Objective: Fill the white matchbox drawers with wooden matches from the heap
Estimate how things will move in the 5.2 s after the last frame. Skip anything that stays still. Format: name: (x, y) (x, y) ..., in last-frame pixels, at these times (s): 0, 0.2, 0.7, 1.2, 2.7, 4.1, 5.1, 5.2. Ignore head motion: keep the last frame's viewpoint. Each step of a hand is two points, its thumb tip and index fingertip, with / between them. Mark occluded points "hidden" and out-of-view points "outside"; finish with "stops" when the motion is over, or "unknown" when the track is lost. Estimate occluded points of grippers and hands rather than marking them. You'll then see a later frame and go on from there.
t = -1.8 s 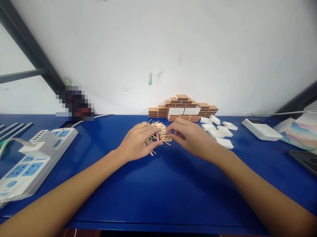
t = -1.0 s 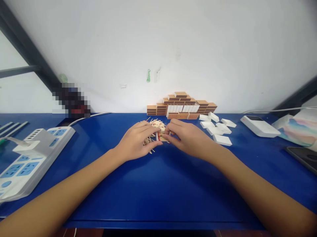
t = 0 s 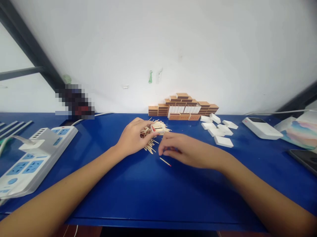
red-tipped wooden match: (165, 162) (166, 164) (166, 141) (167, 140) hidden hidden hidden hidden
small bunch of wooden matches: hidden hidden hidden hidden (167, 137) (162, 134) (164, 131) (165, 130)
left hand: (157, 133)/(156, 124) (158, 134)/(156, 124) (161, 140)/(161, 129) (162, 139)/(162, 128) (157, 136)/(156, 125) (154, 130)/(153, 121) (162, 140)/(162, 128) (161, 139)/(161, 127)
right hand: (166, 150)/(162, 155) (168, 159)/(163, 165) (167, 138)/(169, 140) (170, 132)/(170, 134) (169, 136)/(171, 139) (167, 136)/(167, 137) (168, 132)/(167, 132) (169, 131)/(167, 131)

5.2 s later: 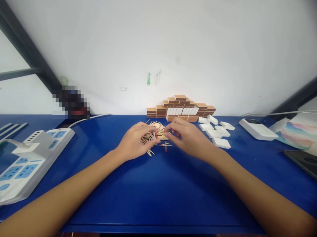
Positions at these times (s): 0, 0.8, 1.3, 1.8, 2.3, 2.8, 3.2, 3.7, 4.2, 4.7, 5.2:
red-tipped wooden match: (166, 147) (164, 148) (163, 135) hidden hidden hidden hidden hidden hidden hidden hidden
left hand: (160, 141)/(159, 130) (155, 136)/(155, 127) (161, 144)/(161, 131) (161, 143)/(160, 131) (161, 144)/(161, 132) (161, 142)/(160, 131) (161, 142)/(161, 130) (161, 143)/(162, 132) (161, 143)/(162, 131) (157, 136)/(157, 126) (159, 140)/(160, 128)
right hand: (167, 134)/(166, 134) (169, 144)/(170, 148) (167, 135)/(167, 136) (168, 136)/(167, 137) (165, 138)/(167, 140) (167, 135)/(166, 137) (167, 133)/(166, 134) (167, 134)/(167, 136) (166, 136)/(167, 138) (169, 128)/(168, 130) (165, 132)/(166, 135)

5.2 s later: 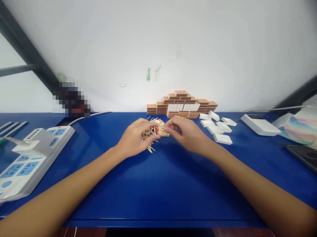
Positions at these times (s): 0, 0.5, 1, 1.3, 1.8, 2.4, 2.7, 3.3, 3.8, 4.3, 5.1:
white matchbox drawer with matches: (161, 131) (155, 123) (156, 123) (154, 123) (163, 133) (164, 131) (161, 132) (162, 130) (163, 130) (154, 124) (157, 126)
left hand: (159, 136)/(160, 124) (153, 128)/(152, 119) (153, 129)/(152, 120) (152, 127)/(151, 118) (161, 137)/(161, 126) (161, 138)/(161, 127) (160, 137)/(160, 125) (160, 137)/(159, 125) (160, 136)/(159, 125) (152, 128)/(150, 119) (155, 131)/(154, 122)
right hand: (166, 128)/(167, 130) (167, 130)/(168, 132) (166, 135)/(167, 137) (170, 132)/(170, 134) (168, 128)/(168, 129) (168, 129)/(168, 131) (169, 126)/(169, 129) (170, 128)/(172, 130) (170, 127)/(170, 130) (169, 136)/(171, 139) (166, 136)/(168, 139)

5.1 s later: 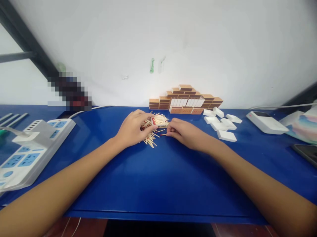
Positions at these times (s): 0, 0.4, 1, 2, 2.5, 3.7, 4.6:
white matchbox drawer with matches: (159, 122) (157, 118) (158, 121) (164, 129) (147, 111) (162, 126) (165, 128)
red-tipped wooden match: (164, 135) (160, 132) (169, 124) hidden hidden hidden hidden
left hand: (156, 127)/(155, 118) (154, 125)/(153, 115) (155, 127)/(154, 117) (162, 136)/(163, 124) (147, 117)/(145, 110) (161, 132)/(160, 120) (162, 134)/(163, 122)
right hand: (167, 133)/(169, 135) (163, 132)/(163, 132) (172, 121)/(173, 123) (167, 127)/(166, 129) (164, 130)/(166, 131) (169, 126)/(168, 128) (168, 128)/(165, 128)

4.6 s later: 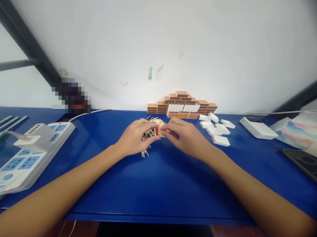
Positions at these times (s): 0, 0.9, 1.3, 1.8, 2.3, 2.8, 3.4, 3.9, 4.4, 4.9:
white matchbox drawer with matches: (162, 132) (161, 133) (162, 132) (161, 132) (161, 131) (161, 130) (163, 133) (160, 130) (156, 125) (158, 127)
empty white matchbox drawer: (214, 132) (214, 132) (214, 132) (214, 132) (214, 132) (214, 132) (214, 132) (214, 132) (186, 126) (183, 132)
left hand: (160, 138)/(161, 126) (160, 140)/(161, 128) (160, 139)/(160, 128) (160, 139)/(160, 128) (159, 137)/(158, 125) (159, 137)/(159, 125) (161, 140)/(162, 127) (157, 136)/(157, 125) (154, 131)/(153, 121) (155, 133)/(155, 122)
right hand: (165, 132)/(162, 132) (168, 132)/(166, 135) (168, 133)/(167, 135) (167, 132)/(168, 134) (169, 126)/(170, 128) (168, 129)/(167, 131) (166, 131)/(166, 133) (210, 124)/(223, 127) (190, 132)/(193, 132) (178, 134)/(189, 133)

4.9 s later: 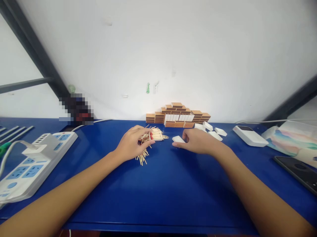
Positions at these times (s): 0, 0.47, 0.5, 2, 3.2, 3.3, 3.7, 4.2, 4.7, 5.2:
empty white matchbox drawer: (179, 140) (189, 138) (189, 137) hidden hidden hidden hidden hidden hidden (189, 136)
orange matchbox sleeve: (197, 112) (197, 112) (197, 112) (164, 128) (144, 114) (147, 112) (151, 112) (159, 112) (156, 112) (152, 113)
left hand: (153, 141)/(154, 131) (154, 142)/(154, 131) (154, 141)/(154, 131) (151, 136)/(149, 127) (144, 119)/(143, 112) (146, 117)/(145, 110) (148, 116)/(147, 113) (158, 109)/(156, 110) (169, 110)/(162, 114) (142, 122)/(141, 122)
right hand: (175, 143)/(186, 141) (191, 139)/(191, 135) (191, 139)/(191, 135) (167, 125)/(169, 134) (170, 129)/(170, 128) (171, 128)/(172, 129) (171, 128)/(174, 132) (172, 127)/(175, 131) (171, 128)/(174, 130) (192, 123)/(194, 125)

